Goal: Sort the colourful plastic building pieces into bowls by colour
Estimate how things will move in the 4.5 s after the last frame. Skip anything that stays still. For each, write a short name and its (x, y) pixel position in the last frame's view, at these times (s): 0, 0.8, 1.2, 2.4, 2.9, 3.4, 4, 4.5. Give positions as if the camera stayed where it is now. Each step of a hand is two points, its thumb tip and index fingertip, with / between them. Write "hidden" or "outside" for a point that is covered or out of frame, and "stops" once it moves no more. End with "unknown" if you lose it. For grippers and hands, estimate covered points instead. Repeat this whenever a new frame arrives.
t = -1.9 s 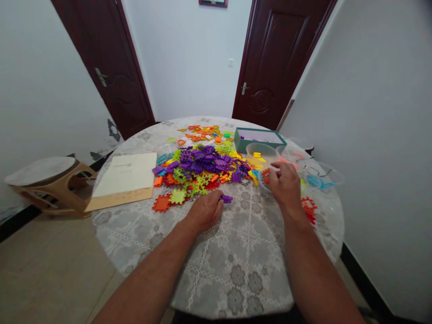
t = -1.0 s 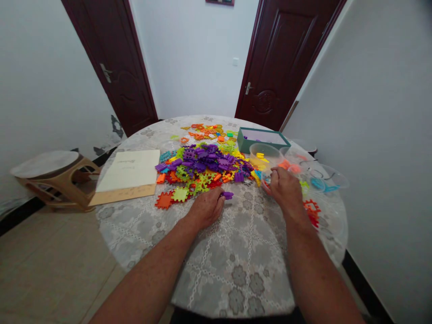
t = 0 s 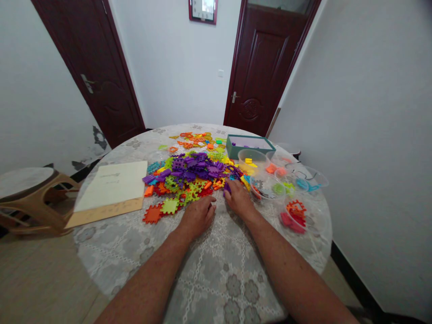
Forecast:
small purple building piece: (227, 187) (225, 198) (222, 199) (242, 144) hidden hidden hidden hidden
blue square frame piece: hidden hidden hidden hidden hidden hidden (217, 198) (227, 219)
left hand: (214, 207)/(216, 203) (213, 209)/(215, 201) (213, 208)/(215, 204) (211, 208)/(215, 208) (212, 208)/(215, 207) (212, 207)/(214, 204) (209, 201)/(211, 198) (220, 221)/(219, 209)
right hand: (227, 191)/(224, 180) (225, 204)/(222, 195) (223, 204)/(218, 199) (244, 142)/(241, 138) unknown

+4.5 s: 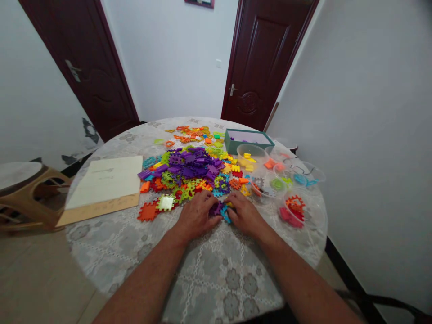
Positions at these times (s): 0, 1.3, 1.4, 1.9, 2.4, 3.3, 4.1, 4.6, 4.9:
blue square frame piece: (225, 214) (214, 222) (212, 224) (219, 210) (271, 180) hidden hidden hidden hidden
yellow block: hidden hidden (238, 204) (238, 204) (238, 204) (238, 204) (255, 192) hidden hidden
left hand: (218, 217)/(218, 205) (208, 200)/(209, 193) (208, 201)/(209, 195) (210, 203)/(210, 199) (217, 214)/(214, 197) (215, 213)/(219, 193) (217, 216)/(220, 199) stops
right hand: (230, 209)/(223, 203) (224, 221)/(218, 212) (219, 232)/(214, 221) (226, 220)/(227, 221) (274, 188)/(273, 184) (256, 211)/(249, 204) (256, 198)/(247, 187) (261, 154)/(257, 146) (239, 184)/(237, 187)

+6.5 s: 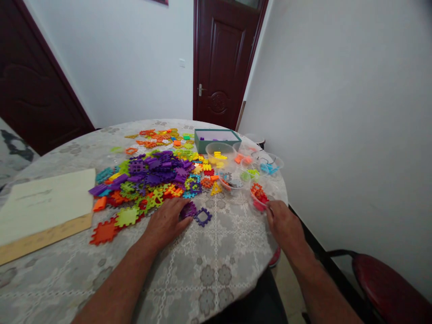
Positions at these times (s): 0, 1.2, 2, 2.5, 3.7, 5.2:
dark purple square frame piece: (203, 217) (203, 217) (201, 215) (197, 203) (203, 200) (196, 218)
purple gear piece: (190, 211) hidden (208, 203) (197, 198) (207, 196) (200, 214)
left hand: (190, 216)/(190, 202) (192, 216)/(192, 197) (202, 223)/(199, 201) (199, 210)/(193, 191) (196, 205)/(193, 195) (191, 200)/(195, 210)

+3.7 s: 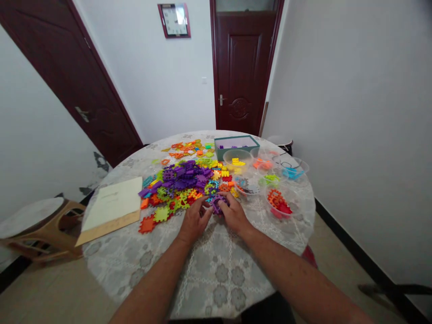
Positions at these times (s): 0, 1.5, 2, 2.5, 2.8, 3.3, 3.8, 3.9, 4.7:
dark purple square frame piece: (219, 203) (212, 219) (231, 158) (226, 147) hidden hidden hidden hidden hidden
purple gear piece: (221, 200) (213, 216) (231, 156) hidden hidden hidden hidden hidden hidden
lime green square tile: (161, 214) (161, 214) (161, 214) (161, 214) (161, 214) (161, 215) (186, 209) (191, 209) (197, 203)
lime green gear piece: hidden hidden hidden hidden hidden hidden (196, 207) (196, 207) (208, 207)
left hand: (212, 208)/(210, 198) (208, 203)/(212, 211) (211, 212)/(213, 213) (211, 212)/(213, 214) (213, 214)/(216, 215) (163, 215)/(157, 209) (189, 219)/(184, 206) (193, 217)/(189, 205) (197, 208)/(197, 204)

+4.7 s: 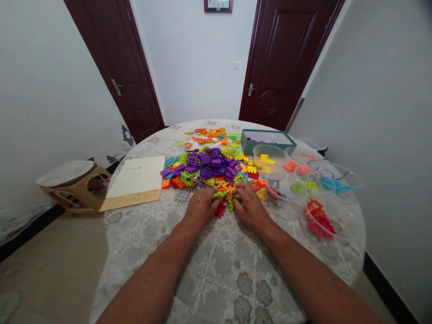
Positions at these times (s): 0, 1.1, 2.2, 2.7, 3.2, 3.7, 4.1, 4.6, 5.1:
lime green square tile: (219, 194) (212, 189) (214, 192) (226, 197) (316, 165) (299, 187) stops
lime green gear piece: (232, 202) (233, 200) (235, 190) (232, 192) (318, 163) (302, 185) hidden hidden hidden
orange square tile: (201, 218) (201, 218) (201, 218) (201, 218) (201, 218) (201, 218) (201, 218) (208, 215) (220, 199)
left hand: (219, 200)/(219, 195) (213, 195)/(213, 180) (216, 193)/(219, 189) (222, 194)/(224, 189) (202, 177)/(206, 179) (196, 176)/(196, 175) (185, 174)/(189, 174) (193, 177)/(195, 177) (219, 198)/(222, 199)
right hand: (236, 200)/(230, 195) (233, 207)/(230, 196) (238, 191)/(240, 191) (228, 198)/(230, 187) (318, 163)/(321, 154) (313, 163)/(313, 159) (220, 214)/(214, 203) (207, 224)/(208, 205) (226, 190)/(217, 204)

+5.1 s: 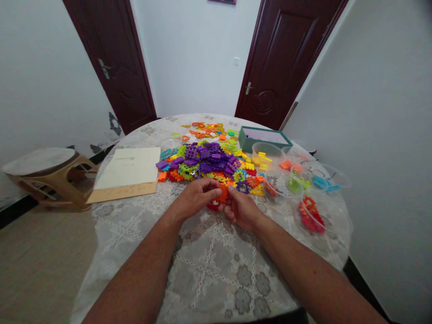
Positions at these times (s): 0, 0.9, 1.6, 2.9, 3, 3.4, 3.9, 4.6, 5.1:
orange square tile: (221, 193) (278, 181) (332, 226) (332, 226) (332, 226) (332, 226) (332, 226) (332, 226) hidden
red frame pieces: (215, 205) (215, 205) hidden (217, 192) (219, 193) (226, 198) (240, 193) (264, 189) (336, 208)
left hand: (221, 192)/(223, 194) (211, 184)/(210, 187) unknown
right hand: (227, 185)/(217, 199) (287, 182)/(282, 178) (261, 206)/(253, 197) (237, 197)/(237, 199) (235, 200)/(234, 197) (229, 203)/(231, 195) (239, 196)/(238, 194) (264, 193)/(269, 194) (339, 206)/(340, 203)

